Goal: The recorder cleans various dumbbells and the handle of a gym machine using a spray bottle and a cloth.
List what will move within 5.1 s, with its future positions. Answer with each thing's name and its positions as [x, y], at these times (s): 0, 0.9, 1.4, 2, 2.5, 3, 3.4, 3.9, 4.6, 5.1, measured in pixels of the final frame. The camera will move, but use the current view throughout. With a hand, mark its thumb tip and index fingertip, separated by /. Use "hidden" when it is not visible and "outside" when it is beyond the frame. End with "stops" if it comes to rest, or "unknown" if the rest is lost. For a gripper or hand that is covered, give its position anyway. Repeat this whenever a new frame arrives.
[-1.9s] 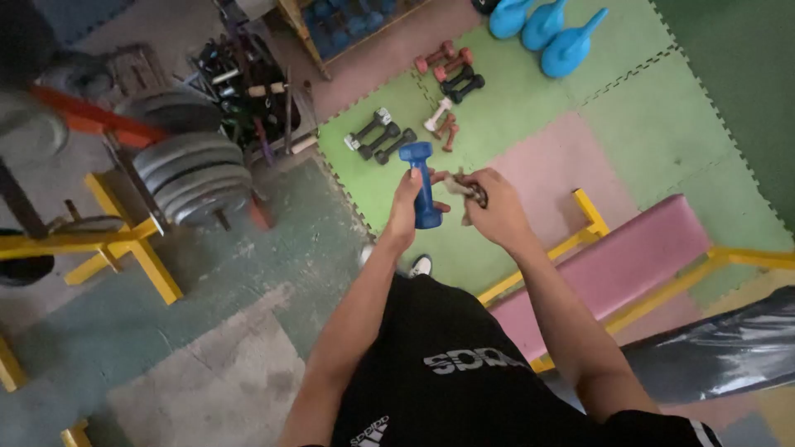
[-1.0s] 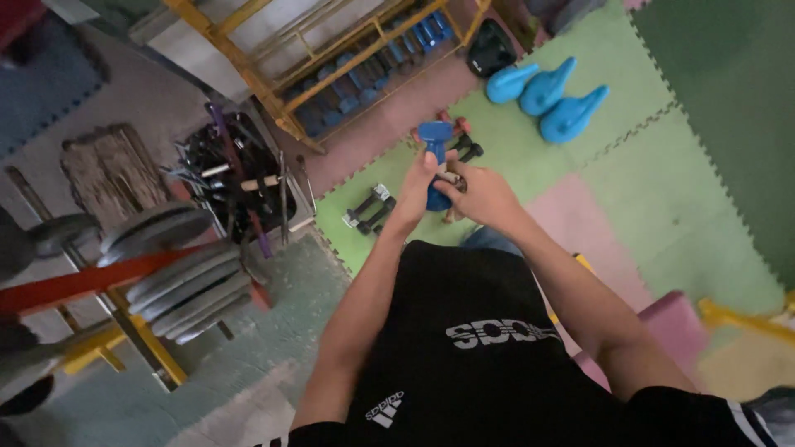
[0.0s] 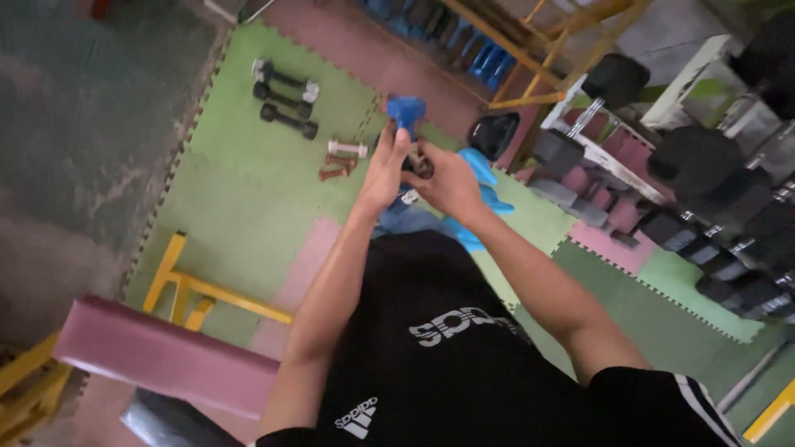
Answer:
small blue dumbbell: [405, 147] [442, 99] [489, 62] [497, 57] [496, 58] [496, 58] [496, 58] [496, 58] hidden hidden
dirty cleaning cloth: [420, 164] [466, 126] [502, 95] [503, 91] [507, 86] [469, 60] [423, 78] [357, 101] [312, 70] [305, 77]
left hand: [400, 132]/[397, 118] [436, 116]/[434, 109] [465, 98]/[462, 96] [469, 85]/[467, 85] [471, 77]/[469, 76] [450, 83]/[447, 83] [397, 105]/[395, 104] [328, 130]/[328, 130] [294, 108]/[296, 111] [281, 76]/[283, 77]
right hand: [398, 176]/[418, 157] [441, 118]/[448, 123] [490, 69]/[492, 67] [498, 60]/[504, 58] [504, 61]/[507, 62] [462, 40]/[468, 43] [412, 73]/[416, 71] [345, 98]/[347, 94] [302, 64]/[293, 65] [286, 77]/[290, 71]

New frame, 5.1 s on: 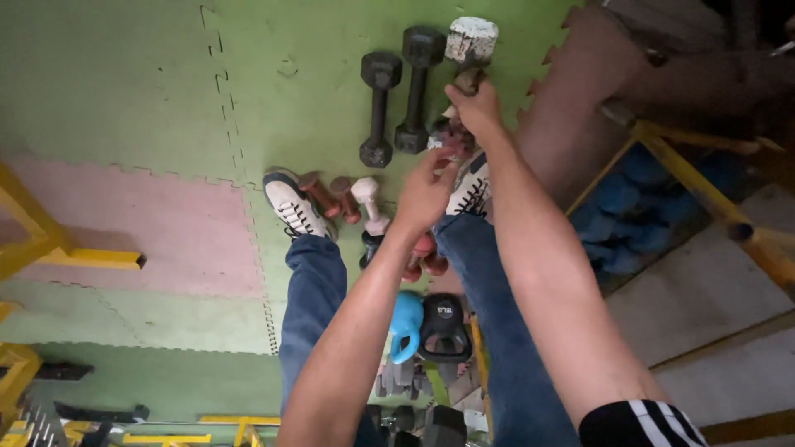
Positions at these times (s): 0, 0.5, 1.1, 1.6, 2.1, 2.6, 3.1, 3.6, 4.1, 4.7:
dirty cleaning cloth: [457, 127] [453, 187] [479, 403] [477, 446] [498, 410] [572, 367] [558, 283] [518, 188] [521, 21] outside
black dumbbell with chipped white ends: [461, 91] [455, 143] [481, 276] [460, 313] [470, 276] [520, 250] [489, 183] [444, 113] [440, 33] outside
left hand: [452, 164]/[450, 150] [438, 223]/[428, 203] [461, 383]/[469, 355] [458, 420]/[465, 406] [475, 385]/[476, 369] [540, 379]/[534, 348] [510, 299]/[492, 257] [456, 223]/[438, 179] [461, 71]/[432, 48] outside
right hand: [448, 86]/[463, 81] [449, 161]/[459, 152] [468, 403]/[471, 386] outside/[476, 442] [495, 412]/[499, 404] [565, 364]/[571, 354] [554, 287]/[558, 270] [511, 193]/[516, 168] [498, 50]/outside outside

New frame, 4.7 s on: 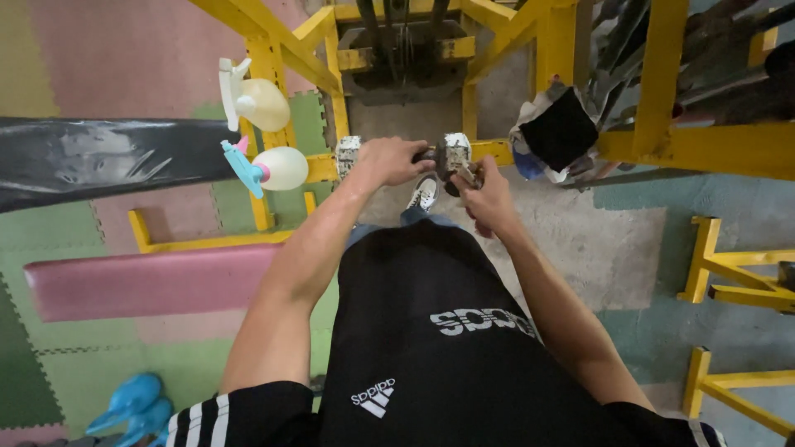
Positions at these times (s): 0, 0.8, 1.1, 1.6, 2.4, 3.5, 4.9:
dirty cleaning cloth: [466, 181] [474, 132] [375, 143] [295, 149] [387, 186] [401, 187] [329, 147]
spray bottle with blue and pink trigger: [273, 169] [273, 169] [273, 169] [279, 167] [346, 172] [339, 180] [277, 168]
left hand: [434, 166]/[427, 150] [420, 152]/[418, 123] [337, 181]/[314, 136] [270, 189]/[200, 147] [326, 190]/[335, 148] [331, 205]/[321, 148] [262, 233]/[262, 220]
right hand: [454, 178]/[472, 172] [472, 146]/[473, 116] [394, 165]/[371, 137] [301, 161]/[294, 137] [381, 195]/[389, 174] [397, 190]/[402, 175] [318, 162]/[332, 135]

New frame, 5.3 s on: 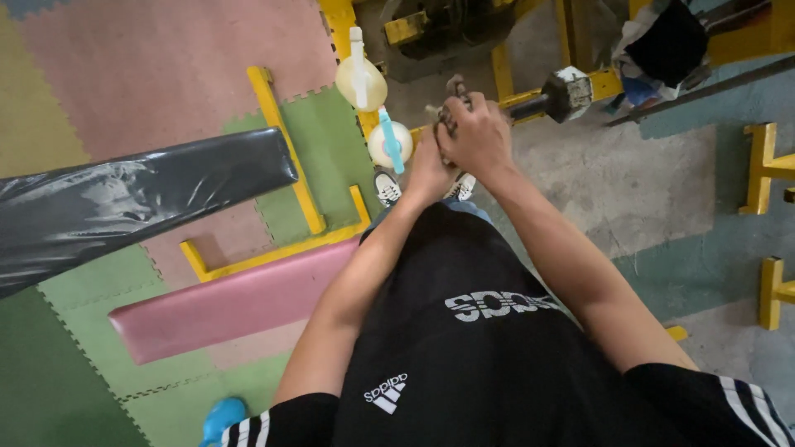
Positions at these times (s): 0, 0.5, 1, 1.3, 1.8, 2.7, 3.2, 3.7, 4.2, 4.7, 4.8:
dirty cleaning cloth: [451, 106] [454, 111] [444, 110] [458, 114] [462, 121] [461, 123] [462, 118] [486, 117] [489, 97] [582, 77] [573, 76]
left hand: [463, 155]/[443, 129] [465, 157]/[450, 129] [465, 160]/[450, 127] [465, 165]/[445, 129] [455, 165]/[447, 125] [459, 166]/[447, 119] [469, 176]/[440, 108] [471, 156]/[472, 103] [476, 157]/[472, 105] [516, 147]/[511, 97] [526, 133]/[527, 93]
right hand: [441, 127]/[450, 105] [454, 131]/[461, 111] [444, 114]/[451, 100] [457, 138]/[462, 112] [464, 147]/[466, 116] [470, 156]/[477, 118] [473, 138]/[470, 115] [487, 101]/[490, 104] [499, 98]/[504, 92] [591, 80]/[599, 59] [572, 88]/[587, 60]

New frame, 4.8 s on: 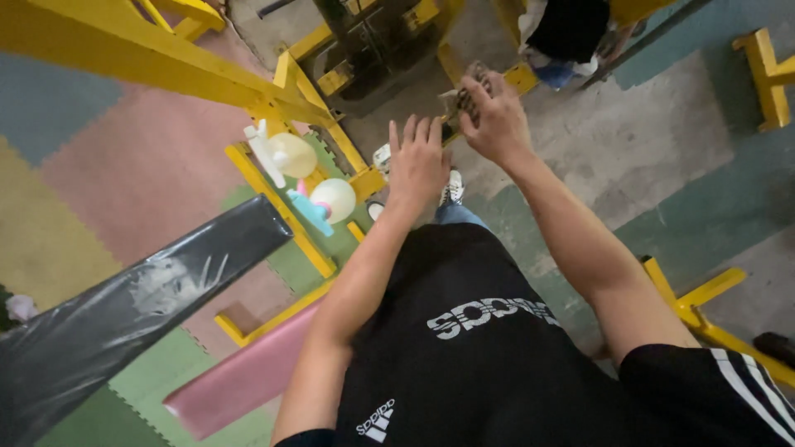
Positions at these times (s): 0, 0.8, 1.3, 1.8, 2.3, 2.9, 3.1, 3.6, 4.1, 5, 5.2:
dirty cleaning cloth: [466, 94] [471, 98] [481, 95] [464, 85] [466, 91] [509, 137] [512, 140] [512, 151] [493, 124] [466, 108] [464, 107]
black dumbbell with chipped white ends: [437, 133] [440, 134] [437, 131] [435, 135] [435, 139] [436, 135] [436, 137] [438, 156] [429, 142] stops
left hand: [448, 154]/[436, 118] [455, 139]/[437, 128] [453, 137]/[435, 124] [450, 142]/[435, 126] [453, 143]/[436, 129] [437, 153]/[438, 120] [448, 136]/[442, 119] [469, 159]/[458, 167] [456, 149]/[442, 153] [455, 141]/[439, 130] [452, 140]/[437, 129]
right hand: [469, 105]/[473, 77] [470, 103]/[475, 74] [482, 113]/[486, 88] [467, 78]/[468, 80] [462, 94]/[467, 74] [514, 144]/[515, 116] [517, 142]/[516, 121] [493, 148]/[500, 109] [490, 107]/[497, 110] [467, 133]/[471, 104] [464, 123]/[474, 87]

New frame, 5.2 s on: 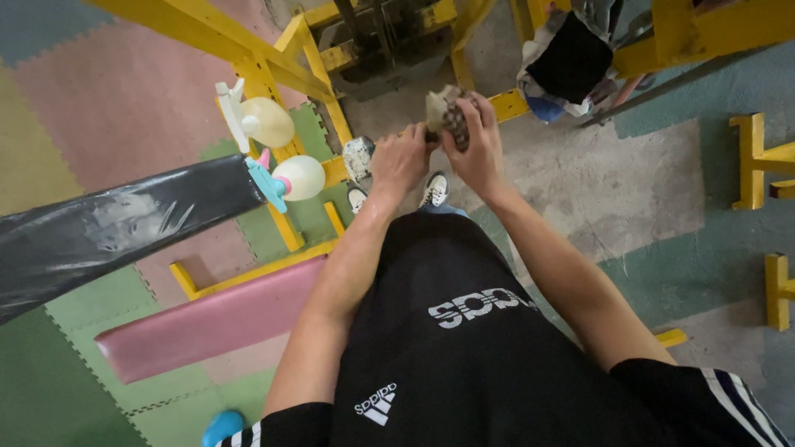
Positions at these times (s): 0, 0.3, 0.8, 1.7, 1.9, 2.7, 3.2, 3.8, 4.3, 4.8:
dirty cleaning cloth: [447, 115] [456, 108] [448, 104] [356, 151] [355, 146] [343, 139] [379, 158] [343, 143] [411, 130] [447, 170]
left hand: [432, 146]/[420, 130] [435, 143]/[418, 133] [431, 145]/[417, 138] [374, 180]/[325, 143] [376, 181]/[356, 151] [372, 190]/[344, 153] [359, 199]/[336, 148] [341, 184]/[337, 146] [382, 190]/[354, 139] [437, 140]/[419, 129]
right hand: [445, 132]/[461, 99] [448, 119]/[474, 96] [448, 135]/[437, 125] [367, 149]/[368, 132] [346, 165]/[347, 141] [335, 145]/[341, 135] [380, 199]/[353, 183] [339, 168]/[336, 141] [392, 148]/[388, 124] [446, 165]/[445, 158]

